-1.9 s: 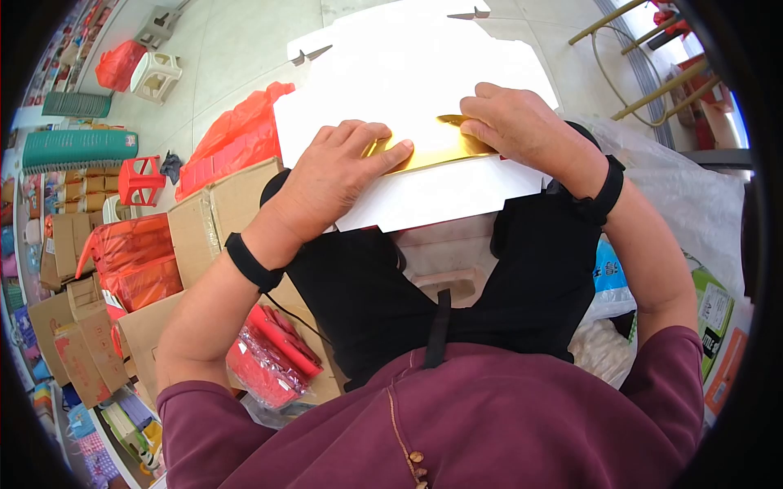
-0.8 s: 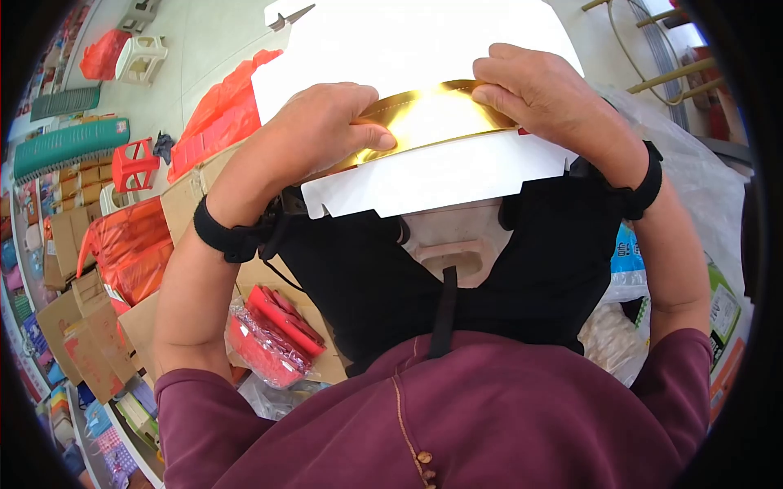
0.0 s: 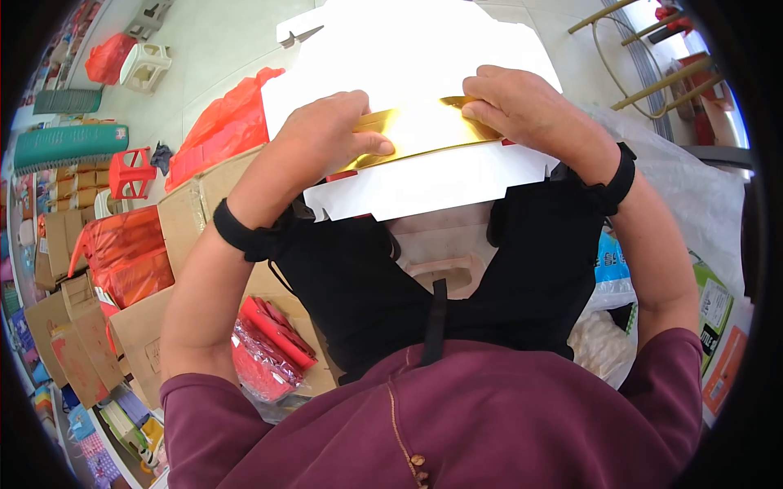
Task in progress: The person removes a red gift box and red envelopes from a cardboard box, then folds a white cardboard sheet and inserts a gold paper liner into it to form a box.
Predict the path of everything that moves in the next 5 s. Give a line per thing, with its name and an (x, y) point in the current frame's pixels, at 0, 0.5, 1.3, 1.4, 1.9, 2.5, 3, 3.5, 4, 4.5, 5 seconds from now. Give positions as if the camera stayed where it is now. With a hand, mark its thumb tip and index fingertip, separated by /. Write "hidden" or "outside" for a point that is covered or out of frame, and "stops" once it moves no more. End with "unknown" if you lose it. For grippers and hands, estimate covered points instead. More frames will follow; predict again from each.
white and gold cardboard box blank: (411, 73) (409, 76) (400, 51) (400, 51) (405, 51) (413, 45) (431, 48) (410, 94) (397, 65) (396, 60) (399, 59)
left hand: (384, 144)/(354, 124) (400, 162)/(394, 123) (367, 110)/(378, 84) (365, 104)/(373, 78) (396, 155)/(401, 112) (407, 107)/(401, 77) (330, 112)/(352, 99) (375, 172)/(382, 155) (386, 162)/(371, 154) (386, 136)/(357, 150) (385, 126)/(359, 137)
right hand: (468, 106)/(483, 104) (474, 143)/(465, 107) (471, 83)/(450, 71) (470, 80)/(452, 68) (450, 166)/(443, 114) (511, 139)/(499, 91) (579, 137)/(576, 114) (475, 227)/(457, 202) (452, 143)/(457, 134) (446, 124)/(470, 123) (445, 113)/(459, 108)

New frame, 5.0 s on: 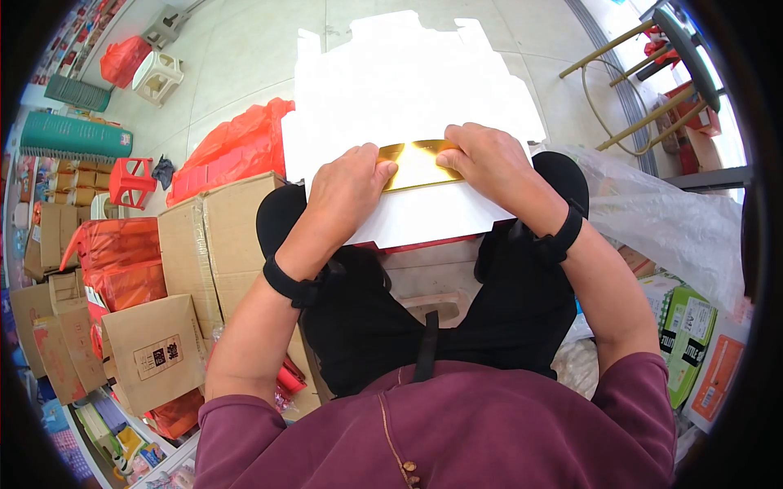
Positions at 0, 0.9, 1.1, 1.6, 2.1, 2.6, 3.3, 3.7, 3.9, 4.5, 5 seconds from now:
white and gold cardboard box blank: (407, 105) (414, 104) (414, 103) (411, 103) (415, 88) (416, 90) (427, 97) (413, 87) (410, 87) (430, 81) (453, 107)
left hand: (391, 164)/(367, 172) (410, 186)/(409, 170) (412, 184)/(407, 171) (417, 189)/(407, 168) (398, 186)/(401, 173) (398, 167)/(402, 152) (410, 205)/(411, 164) (392, 201)/(377, 160) (439, 188)/(433, 144) (415, 151)/(424, 140) (372, 152)/(389, 146)
right hand: (444, 155)/(455, 151) (444, 157)/(456, 151) (443, 159)/(456, 151) (451, 186)/(446, 162) (456, 178)/(453, 169) (455, 157)/(447, 148) (437, 208)/(440, 164) (476, 195)/(480, 155) (481, 193)/(483, 155) (539, 169)/(533, 131) (504, 217)/(500, 203)

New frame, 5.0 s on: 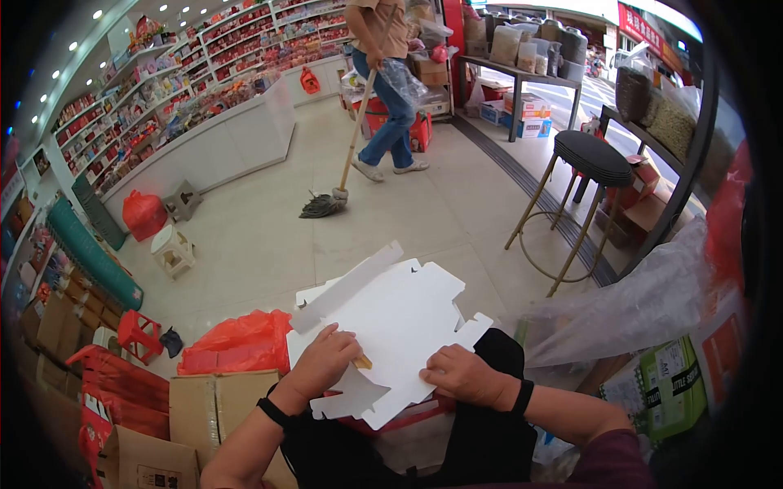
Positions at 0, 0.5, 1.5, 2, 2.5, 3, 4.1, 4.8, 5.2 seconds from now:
white and gold cardboard box blank: (391, 324) (381, 341) stops
left hand: (346, 357)/(356, 353) (352, 383)/(356, 374) (379, 421)/(367, 388) (371, 407)/(373, 387) (370, 391)/(361, 386) (372, 372)/(355, 374) (377, 374)/(356, 379) (378, 378)/(358, 378) (373, 394)/(371, 371)
right hand: (437, 384)/(429, 377) (405, 405)/(396, 390) (438, 403)/(431, 363) (430, 389)/(423, 374) (423, 372)/(423, 367) (414, 362)/(421, 354) (415, 365)/(426, 359) (423, 365)/(435, 355) (424, 372)/(419, 350)

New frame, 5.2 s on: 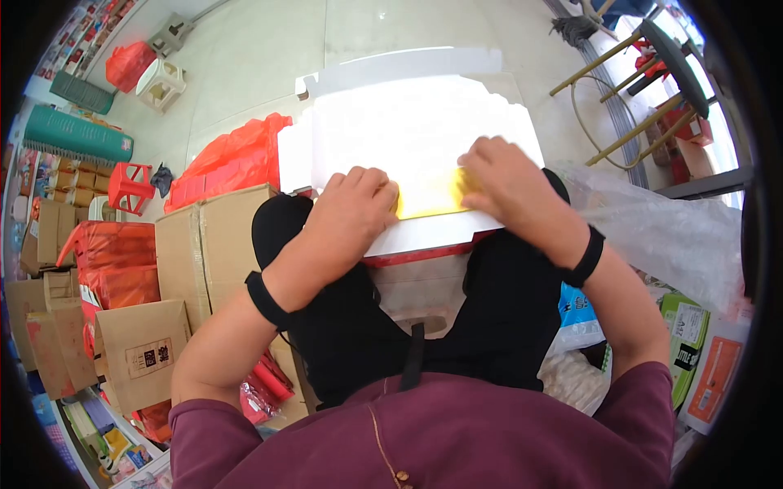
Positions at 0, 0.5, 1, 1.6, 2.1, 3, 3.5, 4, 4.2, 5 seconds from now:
white and gold cardboard box blank: (414, 137) (415, 131) (409, 121) (416, 123) (424, 116) (409, 127) (420, 145) (409, 138) (407, 131) (407, 128)
left hand: (392, 224)/(393, 188) (386, 222)/(396, 189) (375, 175)/(367, 158) (402, 212)/(411, 175) (378, 201)/(377, 167) (349, 173)/(360, 165) (407, 203)/(409, 195) (396, 237)/(396, 218) (392, 200)/(376, 199) (394, 197)/(370, 197)
right hand: (468, 203)/(469, 170) (472, 205)/(459, 185) (471, 165)/(462, 150) (435, 220)/(433, 179) (481, 205)/(490, 166) (527, 180)/(523, 146) (446, 256)/(430, 235) (441, 234)/(436, 222) (446, 193)/(458, 188) (440, 187)/(453, 177)

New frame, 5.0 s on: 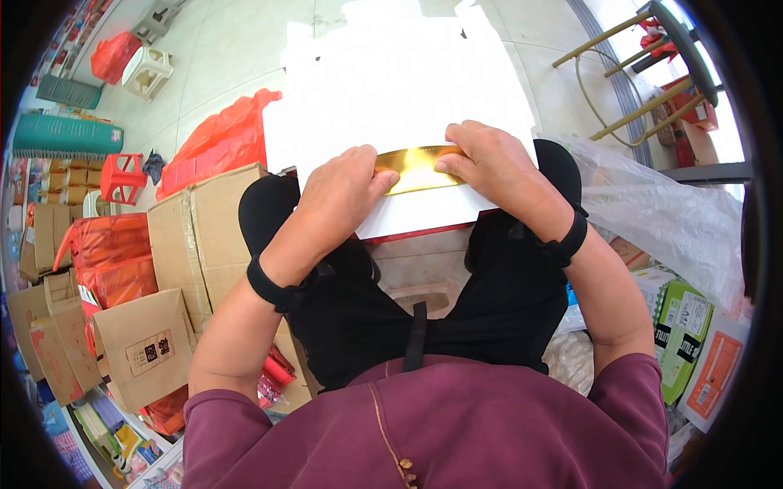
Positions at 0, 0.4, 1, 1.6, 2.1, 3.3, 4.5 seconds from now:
white and gold cardboard box blank: (404, 98) (403, 97) (402, 90) (403, 100) (404, 83) (403, 123) (426, 168)
left hand: (391, 174)/(365, 174) (396, 193)/(396, 156) (377, 176)/(391, 158) (375, 141)/(387, 117) (389, 196)/(383, 149) (379, 233)/(390, 221) (354, 259)/(374, 198)
right hand: (442, 162)/(456, 152) (443, 167)/(457, 143) (456, 163)/(454, 154) (458, 133)/(447, 110) (446, 194)/(452, 145) (503, 136)/(498, 126) (516, 223)/(485, 181)

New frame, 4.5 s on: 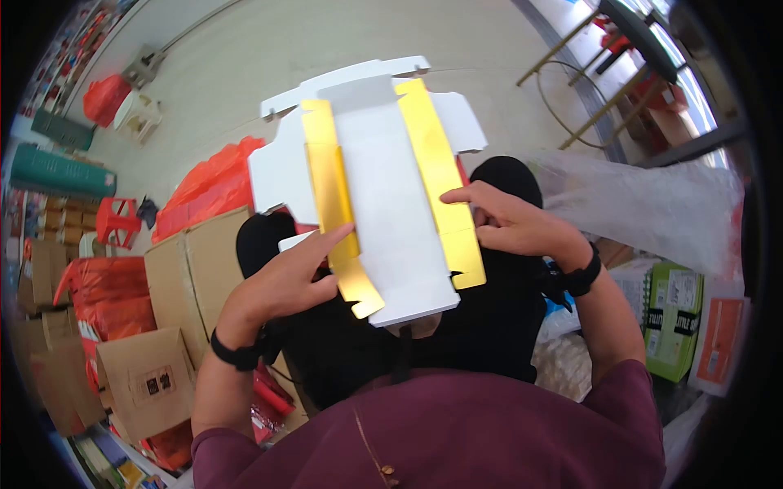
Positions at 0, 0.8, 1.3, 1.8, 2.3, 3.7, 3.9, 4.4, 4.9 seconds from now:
white and gold cardboard box blank: (389, 196) (391, 199) (392, 199) (388, 193) (385, 187) (361, 163) (363, 164) (369, 160) (373, 155)
left hand: (333, 280)/(347, 227) (342, 267)/(342, 253) (359, 255)/(350, 253) (369, 255)/(360, 253) (374, 257)/(388, 221) (358, 213)/(357, 197) (319, 258)/(322, 236) (338, 255)/(342, 238) (330, 241)/(352, 195)
right hand: (476, 234)/(443, 201) (485, 261)/(439, 224) (472, 254)/(447, 237) (427, 238)/(438, 236) (422, 240)/(437, 235) (415, 207)/(420, 197) stops

